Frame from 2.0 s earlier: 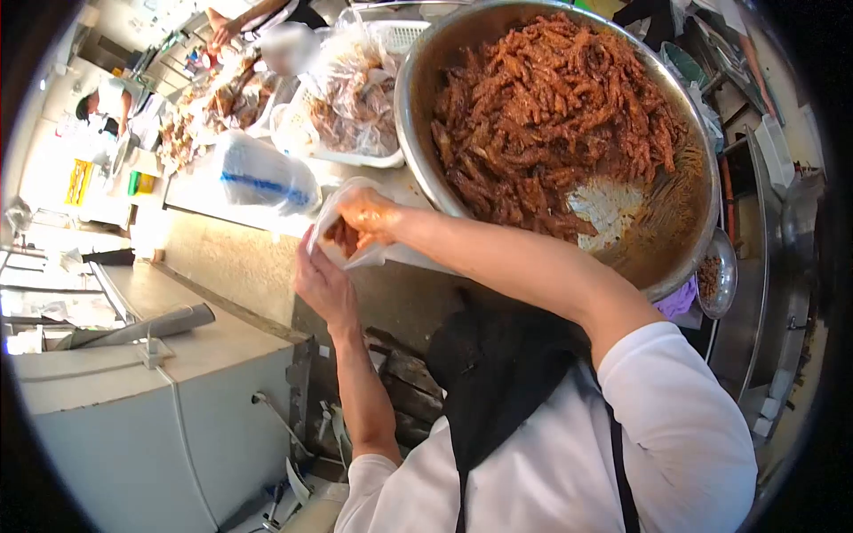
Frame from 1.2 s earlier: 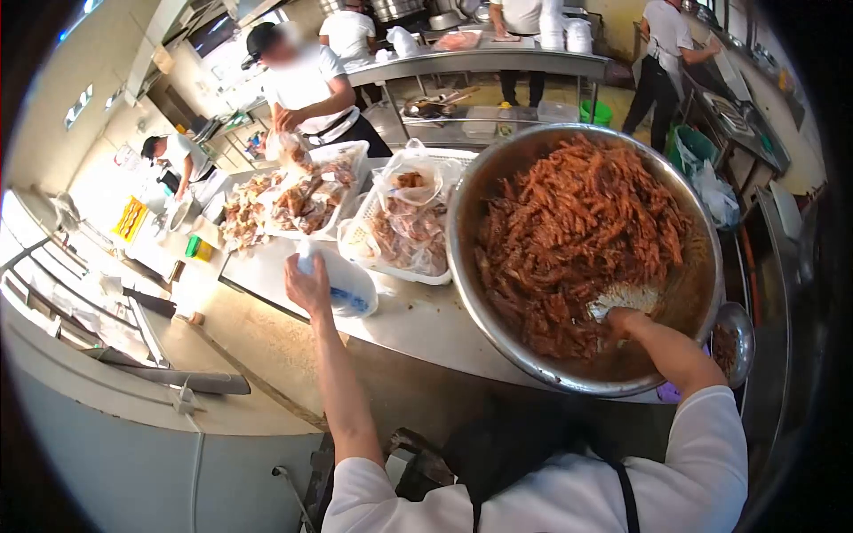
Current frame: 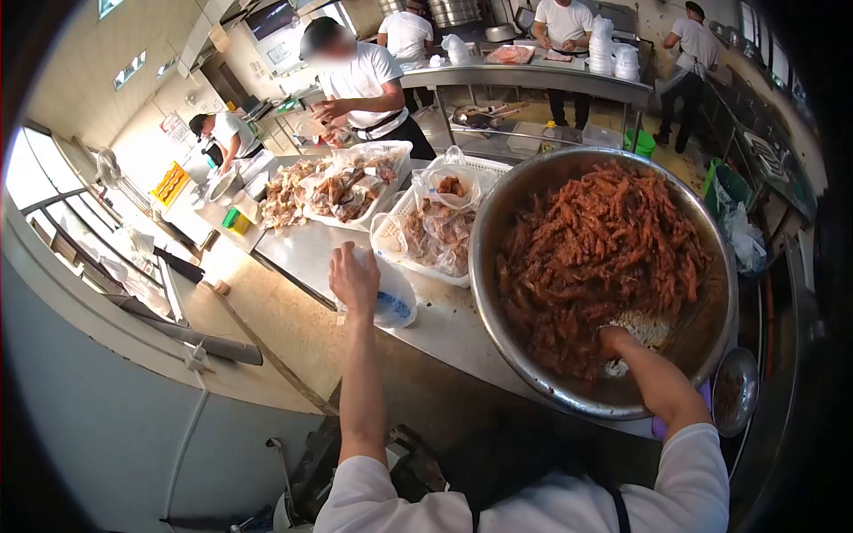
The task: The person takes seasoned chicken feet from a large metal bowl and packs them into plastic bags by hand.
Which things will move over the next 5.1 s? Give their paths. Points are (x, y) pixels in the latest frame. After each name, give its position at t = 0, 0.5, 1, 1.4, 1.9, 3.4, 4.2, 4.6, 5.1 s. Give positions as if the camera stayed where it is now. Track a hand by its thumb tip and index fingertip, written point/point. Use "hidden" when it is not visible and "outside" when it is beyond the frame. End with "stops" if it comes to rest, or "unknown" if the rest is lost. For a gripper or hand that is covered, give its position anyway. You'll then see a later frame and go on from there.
clear plastic bag: hidden (373, 264) (327, 286) (460, 344) (458, 325) (420, 353) (433, 361) (458, 362) (474, 354)
left hand: (364, 252)/(348, 244) (361, 239)/(353, 244) (269, 248)/(277, 261) (444, 303)/(439, 305) (478, 359)/(458, 343) (410, 357)/(401, 353) (419, 362)/(413, 359) (441, 358)/(439, 351) (456, 343)/(453, 338)
right hand: (600, 360)/(605, 348) (603, 355)/(607, 345) (601, 354)/(606, 342) (591, 378)/(584, 365) (598, 375)/(593, 363) (619, 352)/(615, 346) (599, 329)/(592, 326) (579, 346)/(579, 341) (585, 349)/(578, 330)

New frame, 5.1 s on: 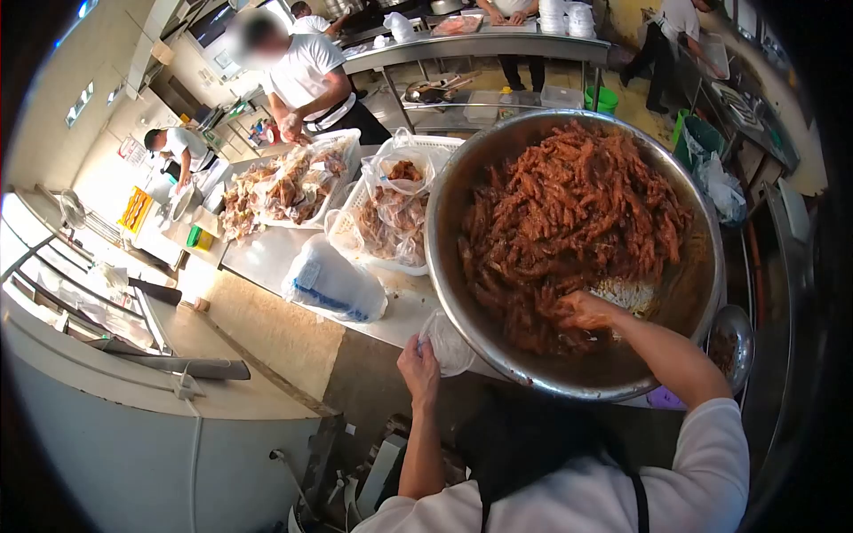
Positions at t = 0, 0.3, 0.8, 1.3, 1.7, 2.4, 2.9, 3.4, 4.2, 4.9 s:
clear plastic bag: (448, 344) (435, 347) (424, 344) (412, 324) (392, 318) (410, 179) stops
clear plastic bag: hidden hidden hidden hidden hidden hidden (336, 327) (423, 333) (415, 339) (387, 313)
handful of seasoned chicken feet: hidden hidden (600, 350) (524, 339) (386, 320) hidden hidden hidden hidden hidden
handful of seasoned chicken feet: hidden hidden hidden hidden hidden hidden hidden hidden (600, 351) (386, 319)
left hand: (424, 340)/(421, 334) (410, 349)/(405, 341) (395, 349)/(399, 346) (377, 332)/(379, 327) (360, 317)/(363, 307) (288, 248)/(284, 249) (267, 303)/(278, 299) (418, 304)/(398, 294) (382, 333)/(374, 326) (364, 320)/(362, 308)
right hand: (564, 326)/(555, 306) (593, 365)/(583, 346) (597, 360)/(601, 356) (508, 335)/(507, 338) (382, 307)/(383, 312) (586, 323)/(589, 317) (596, 320)/(598, 316) (598, 311)/(603, 303) (595, 355)/(593, 342) (375, 300)/(379, 315)

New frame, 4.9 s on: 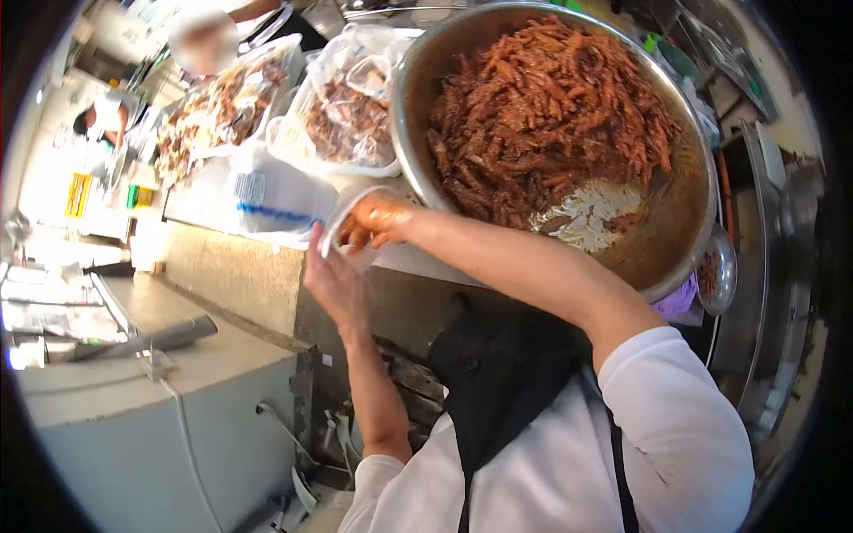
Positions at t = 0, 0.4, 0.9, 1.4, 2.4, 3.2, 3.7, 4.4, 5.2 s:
clear plastic bag: (353, 227) (282, 125) (334, 95) stops
clear plastic bag: hidden hidden (227, 176) (360, 288) (416, 261) (411, 271) (427, 252) (389, 277) (387, 275)
handful of seasoned chicken feet: (355, 233) (319, 138) hidden hidden hidden hidden hidden hidden hidden
left hand: (329, 238)/(325, 223) (231, 122)/(221, 110) (206, 181)/(208, 181) (287, 223)/(298, 235) (390, 272)/(385, 266) (382, 283)/(380, 287) (406, 246)/(405, 246) (382, 271)/(375, 264) (377, 275)/(369, 265)
right hand: (339, 211)/(346, 230) (516, 164)/(510, 164) (578, 206)/(568, 181) (619, 231)/(609, 212) (563, 220)/(570, 204) (576, 239)/(581, 207) (590, 267)/(586, 254) (588, 219)/(584, 208) (603, 231)/(606, 212)

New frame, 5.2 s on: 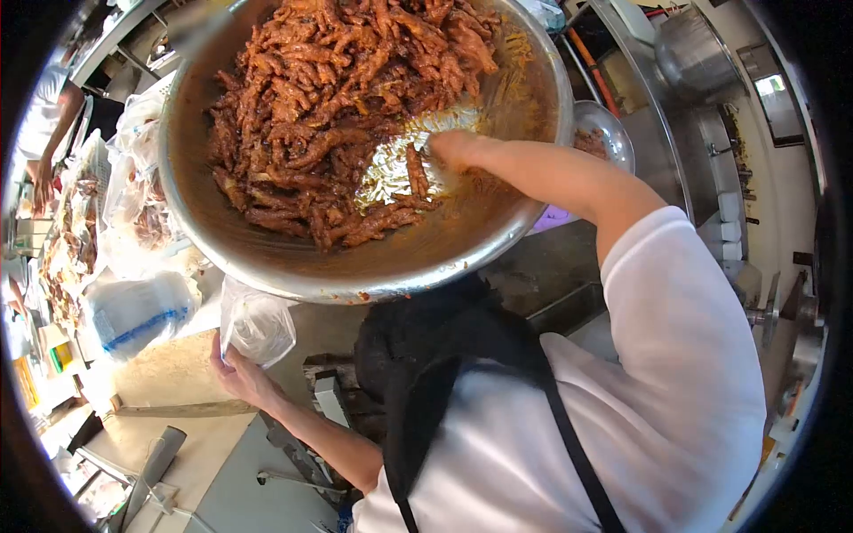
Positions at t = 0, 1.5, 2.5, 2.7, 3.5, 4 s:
clear plastic bag: (256, 324) (212, 311) (127, 214) stops
clear plastic bag: hidden hidden (69, 354) (51, 412) (254, 298) (267, 322)
left hand: (229, 346)/(221, 338) (171, 354)/(171, 339) (71, 347)/(72, 351) unknown
right hand: (445, 169)/(442, 146) (179, 310)/(192, 321) (423, 208)/(415, 193) (437, 198)/(424, 181) (414, 144)/(414, 141) (447, 187)/(427, 181)

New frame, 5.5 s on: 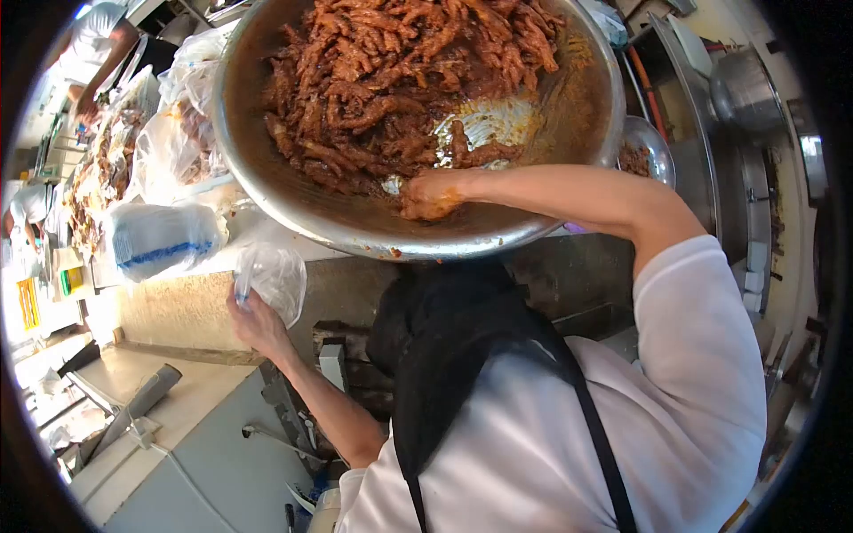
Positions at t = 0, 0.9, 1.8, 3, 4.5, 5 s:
clear plastic bag: (271, 280) (235, 249) (172, 150) stops
clear plastic bag: hidden hidden (81, 324) (282, 266) (268, 251) (244, 261)
handful of seasoned chicken feet: (416, 205) (229, 280) hidden hidden hidden hidden
handful of seasoned chicken feet: hidden hidden hidden hidden (423, 206) (226, 267)
left hand: (246, 294)/(242, 290) (163, 247)/(161, 236) (42, 370)/(38, 366) (257, 268)/(252, 267) (232, 269)/(229, 264) (192, 280)/(192, 268)
right hand: (420, 211)/(425, 197) (190, 211)/(199, 214) (466, 169)/(462, 158) (463, 158)/(466, 157) (416, 215)/(424, 204) (196, 250)/(210, 260)

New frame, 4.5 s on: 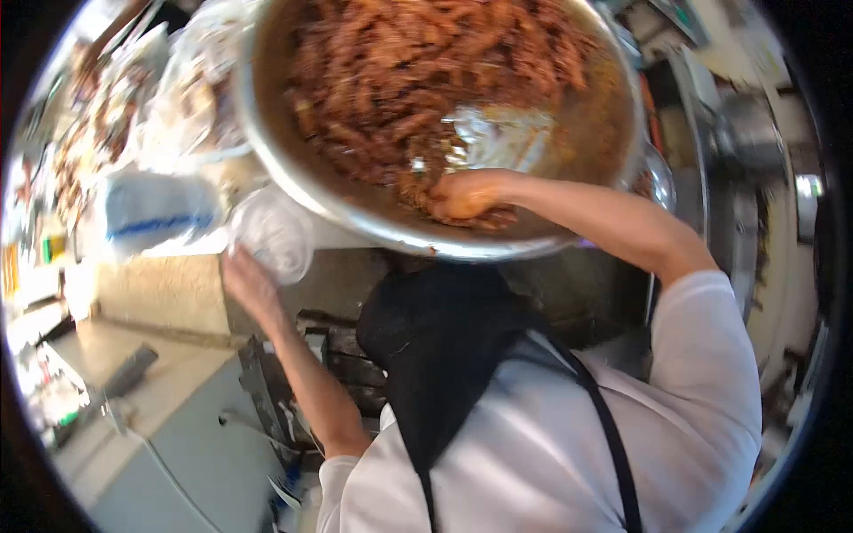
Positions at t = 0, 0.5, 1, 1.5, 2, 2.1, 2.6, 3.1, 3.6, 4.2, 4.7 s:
clear plastic bag: (272, 235) (250, 242) (163, 159) (190, 98) (190, 98) (190, 98) (190, 98) (190, 98) (190, 98) hidden hidden
handful of seasoned chicken feet: (446, 204) (241, 250) (203, 175) hidden hidden hidden hidden hidden hidden hidden hidden
left hand: (237, 251)/(233, 245) (198, 261)/(197, 246) (86, 165)/(90, 159) (163, 164)/(162, 157) (259, 212)/(263, 207) (273, 207)/(277, 202) (260, 178)/(269, 169) (270, 178)/(281, 163) (443, 263)/(443, 265) (632, 186)/(625, 182) (612, 168)/(600, 166)
right hand: (440, 212)/(445, 202) (207, 227)/(224, 240) (302, 56)/(295, 67) (471, 131)/(478, 134) (468, 87)/(471, 82) (447, 86)/(448, 86) (687, 121)/(688, 123) (613, 50)/(609, 55) (559, 77)/(540, 68) (543, 121)/(537, 107) (548, 106)/(544, 102)

